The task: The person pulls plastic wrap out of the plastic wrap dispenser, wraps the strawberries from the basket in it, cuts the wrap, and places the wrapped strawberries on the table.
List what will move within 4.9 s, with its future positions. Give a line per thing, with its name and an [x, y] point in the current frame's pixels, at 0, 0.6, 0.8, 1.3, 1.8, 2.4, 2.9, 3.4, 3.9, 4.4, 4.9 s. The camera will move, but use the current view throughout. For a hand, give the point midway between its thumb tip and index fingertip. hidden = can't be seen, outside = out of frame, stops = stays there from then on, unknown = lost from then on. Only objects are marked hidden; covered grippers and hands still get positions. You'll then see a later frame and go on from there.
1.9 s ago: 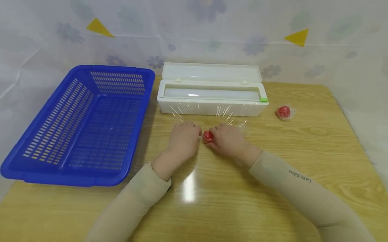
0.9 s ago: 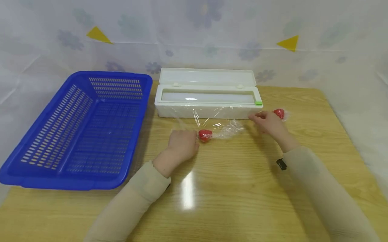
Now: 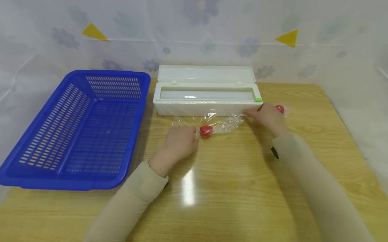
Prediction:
clear plastic wrap sheet: [210, 122] [228, 124] [229, 124] [193, 127] [190, 128] [206, 125] [220, 122] [214, 121] [212, 122] [212, 123] [216, 123]
green slide cutter: [258, 99] [258, 99] [258, 99] [259, 102] hidden hidden hidden hidden hidden hidden [159, 99]
left hand: [197, 138] [242, 100] [250, 97] [261, 101] [259, 101] [240, 98] [221, 98] [203, 99] [180, 95] [166, 94] [190, 102]

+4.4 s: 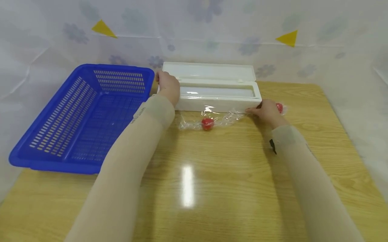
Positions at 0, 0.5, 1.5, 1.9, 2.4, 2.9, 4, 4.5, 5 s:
red strawberry: [207, 124] [207, 124] [207, 124] [211, 125] [211, 127] [212, 127] [216, 119] [215, 111] [214, 113]
clear plastic wrap sheet: [212, 119] [216, 120] [220, 123] [224, 122] [224, 126] [228, 128] [220, 120] [217, 117] [213, 115]
left hand: [169, 89] [192, 98] [202, 102] [209, 126] [209, 128] [208, 131] [213, 119] [209, 111] [210, 105]
right hand: [251, 109] [252, 110] [254, 119] [254, 121] [253, 124] [256, 121] [224, 125] [222, 119] [222, 121]

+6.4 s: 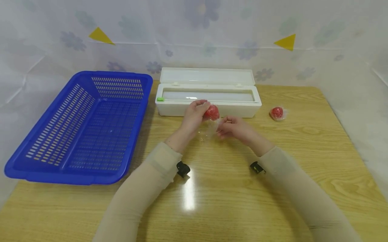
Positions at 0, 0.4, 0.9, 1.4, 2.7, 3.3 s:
red strawberry: [211, 112] [216, 115] [216, 116] [215, 117] [234, 116] hidden
clear plastic wrap sheet: [210, 124] [217, 117] [216, 115] [215, 115] [234, 114] hidden
left hand: [210, 103] [213, 104] [215, 105] [214, 106] [219, 108] unknown
right hand: [221, 126] [223, 116] [221, 111] [218, 112] [239, 111] unknown

